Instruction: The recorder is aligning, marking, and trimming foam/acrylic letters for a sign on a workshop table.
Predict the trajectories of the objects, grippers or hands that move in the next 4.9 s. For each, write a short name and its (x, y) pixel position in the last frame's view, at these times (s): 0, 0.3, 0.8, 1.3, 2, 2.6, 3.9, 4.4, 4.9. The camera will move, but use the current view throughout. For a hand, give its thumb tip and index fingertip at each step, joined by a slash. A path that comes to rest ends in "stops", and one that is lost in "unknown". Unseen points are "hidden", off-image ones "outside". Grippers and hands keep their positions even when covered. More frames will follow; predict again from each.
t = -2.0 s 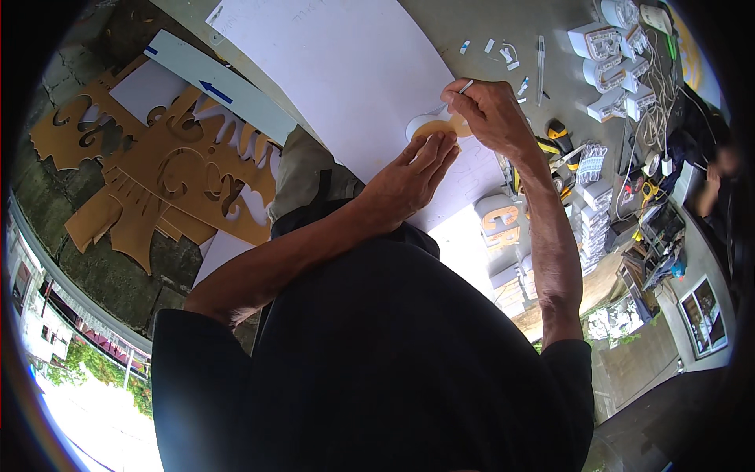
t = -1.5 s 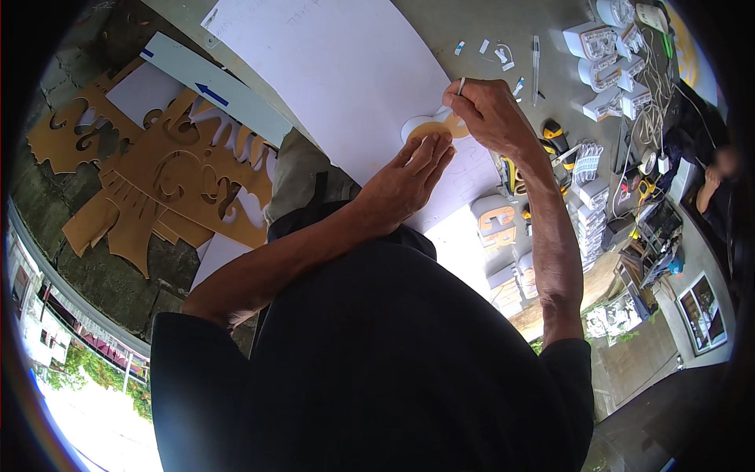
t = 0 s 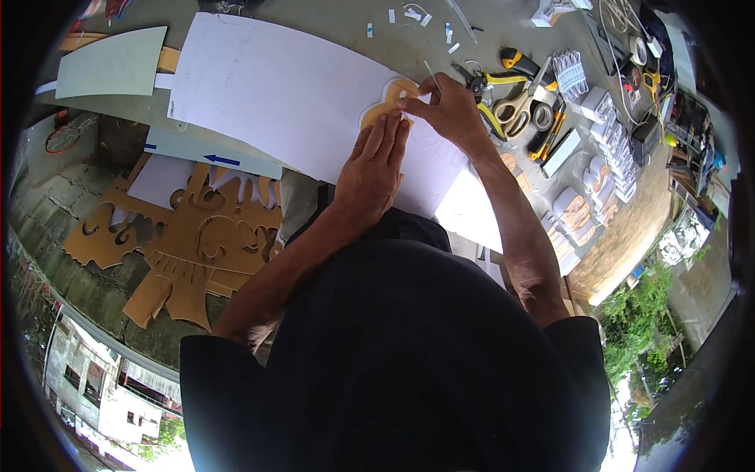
tan and white ampersand letter: (389, 105) (388, 113) (387, 116) (386, 110) (382, 115) (379, 115) (380, 125) (387, 112) (383, 116)
thin pen refill: (433, 78) (429, 75) (428, 73) (424, 69) (418, 75) (490, 176) (380, 202) (420, 198) (450, 175)
left hand: (402, 177)/(408, 124) (370, 144)/(363, 98) (366, 115)/(361, 92) (378, 109)/(371, 86) (383, 119)/(381, 92) (379, 121)/(374, 95) (394, 110)/(391, 96) (386, 114)/(383, 92) (383, 121)/(378, 96)
right hand: (397, 102)/(423, 91) (395, 101)/(418, 89) (393, 103)/(419, 91) (388, 100)/(415, 86) (389, 106)/(409, 96) (516, 160)/(475, 158) (375, 196)/(382, 188) (412, 192)/(416, 179) (452, 172)/(441, 164)

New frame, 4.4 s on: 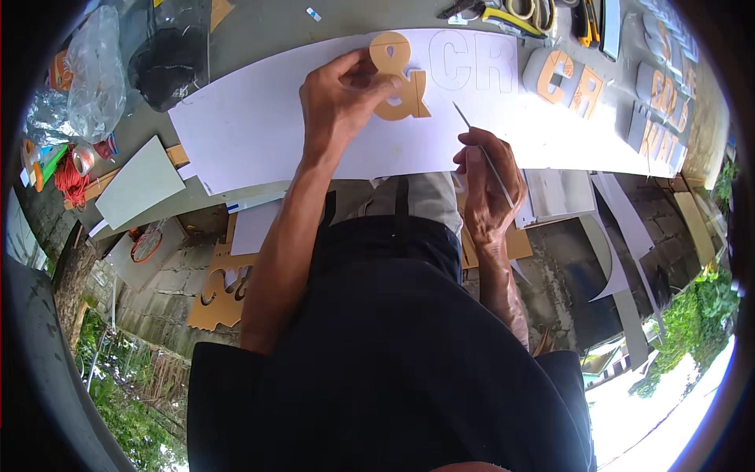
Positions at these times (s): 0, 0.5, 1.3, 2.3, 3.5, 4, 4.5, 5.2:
thin pen refill: (484, 153) (503, 112) (474, 45) (455, 33) (452, 50) (440, 59) (437, 64) (478, 26)
right hand: (471, 151)/(468, 135) (503, 108)/(488, 103) (461, 53)/(455, 51) (435, 51)/(439, 54) (434, 68)/(423, 59) (433, 67)/(411, 65) (428, 71)/(411, 64) (457, 45)/(450, 46)

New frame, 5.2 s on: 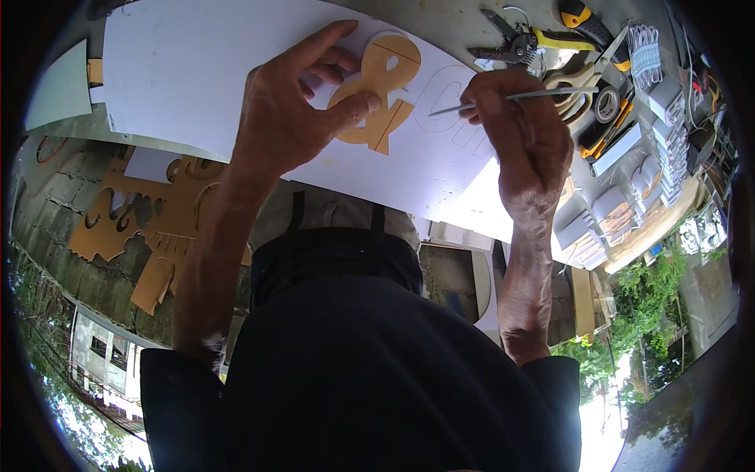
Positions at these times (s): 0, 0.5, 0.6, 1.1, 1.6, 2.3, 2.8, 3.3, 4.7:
tan and white ampersand letter: (376, 91) (370, 89) (369, 91) (377, 90) (323, 169) (459, 3) outside outside outside
thin pen refill: (513, 98) (375, 157) (371, 151) (374, 146) (329, 220) (450, 45) outside (601, 84) (441, 77)
left hand: (373, 105)/(354, 32) (368, 101)/(346, 32) (368, 101)/(347, 31) (368, 103)/(352, 37) (280, 54)/(287, 26) (297, 47)/(306, 24) (265, 20)/outside (126, 177)/outside outside
right hand: (474, 100)/(465, 95) (365, 168)/(417, 92) (362, 163)/(411, 84) (379, 151)/(404, 91) (343, 218)/(351, 161) (421, 57)/(489, 15) (355, 8)/outside (233, 300)/(599, 41) (424, 96)/(417, 82)

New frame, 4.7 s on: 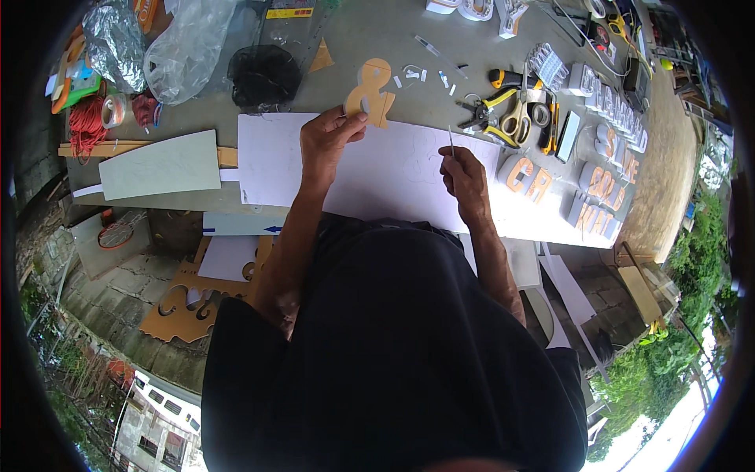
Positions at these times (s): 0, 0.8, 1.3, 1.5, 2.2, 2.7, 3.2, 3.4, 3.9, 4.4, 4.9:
tan and white ampersand letter: (370, 94) (481, 171) (527, 216) (527, 228) (556, 210) (554, 206) (541, 205) (541, 202) (543, 201) (497, 163) (405, 48)
thin pen refill: (452, 145) (500, 187) (541, 227) (533, 238) (560, 213) (564, 211) (556, 210) (551, 218) (543, 210) (498, 177) (400, 57)
tan and white letters C and R: (527, 179) (527, 179) (527, 179) (527, 179) (527, 179) (527, 179) (529, 176) (523, 172) (521, 176) (437, 95) (375, 37)
left hand: (365, 115)/(359, 107) (456, 185)/(454, 168) (503, 228)/(495, 209) (505, 239)/(497, 220) (539, 220)/(525, 217) (531, 227)/(521, 210) (526, 212)/(538, 186) (502, 193)/(546, 168) (519, 185)/(546, 173) (422, 112)/(452, 76) (363, 55)/(389, 13)
right hand: (448, 157)/(442, 152) (489, 187)/(493, 182) (526, 219)/(533, 213) (516, 229)/(531, 224) (555, 204)/(554, 204) (556, 202)/(558, 198) (549, 199)/(555, 196) (528, 210)/(555, 200) (524, 204)/(549, 199) (473, 176)/(499, 156) (382, 71)/(418, 44)

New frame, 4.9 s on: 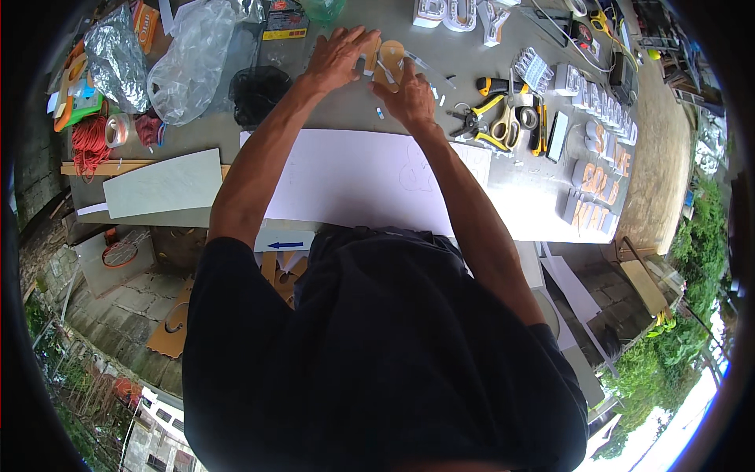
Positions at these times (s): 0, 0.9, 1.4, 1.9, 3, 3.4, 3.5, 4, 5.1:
thin pen refill: (387, 73) (534, 177) (560, 177) (551, 193) stops
tan and white letters C and R: (362, 55) (343, 57) stops
large white sheet with traced letters: (362, 181) (370, 184) (379, 175) (388, 177) (394, 184) stops
slim yellow and black utility knife: (540, 127) (540, 127) (540, 127) (540, 118) (557, 154) (553, 149) (553, 148) (547, 153) (530, 170)
yellow utility knife with thick black grip: (501, 86) (501, 86) (501, 86) (501, 86) (489, 82) (465, 81) (457, 83) (477, 126) (455, 140)
left hand: (352, 74)/(374, 32) (366, 160)/(363, 131) (359, 149)/(358, 132) (366, 154)/(361, 128) (467, 87)/(473, 70) (448, 94)/(440, 79) (443, 99)/(435, 86) (451, 120)/(486, 144) (444, 131)/(475, 164)
right hand: (371, 88)/(403, 60) (523, 174)/(524, 171) (523, 159)/(525, 155) (525, 127)/(537, 117) (548, 154)/(538, 143) (545, 149)/(534, 137) (545, 147)/(534, 135) (541, 151)/(527, 138) (528, 168)/(514, 151)

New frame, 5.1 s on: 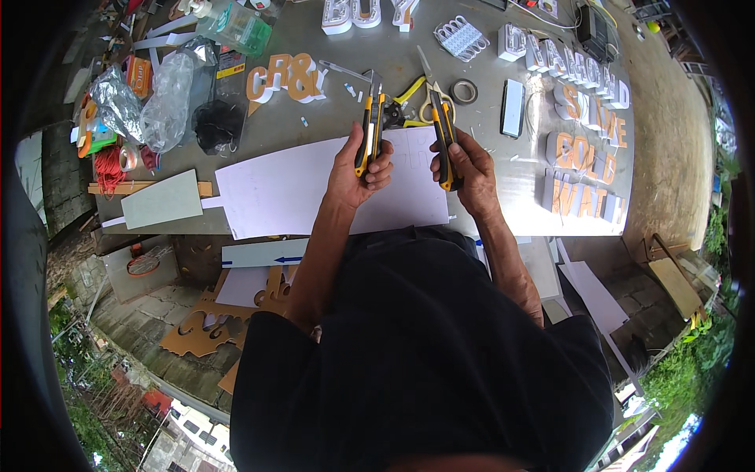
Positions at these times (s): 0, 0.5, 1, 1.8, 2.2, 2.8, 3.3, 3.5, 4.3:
slim yellow and black utility knife: (446, 142) (426, 146) (408, 107) (324, 8) outside outside stops
yellow utility knife with thick black grip: (370, 130) (361, 141) (336, 132) (406, 95) stops
left hand: (349, 122)/(388, 150) (337, 132)/(386, 150) (303, 133)/(353, 142) (294, 128)/(298, 131) (302, 147)/(299, 141) (296, 152)/(295, 147) (297, 149)/(293, 141) (299, 160)/(296, 153) (295, 178)/(299, 183)
right hand: (453, 143)/(441, 129) (420, 144)/(419, 146) (412, 115)/(418, 100) (325, 13)/(331, 25) outside outside (373, 79)/(374, 81) (440, 129)/(441, 128) (448, 157)/(453, 146)

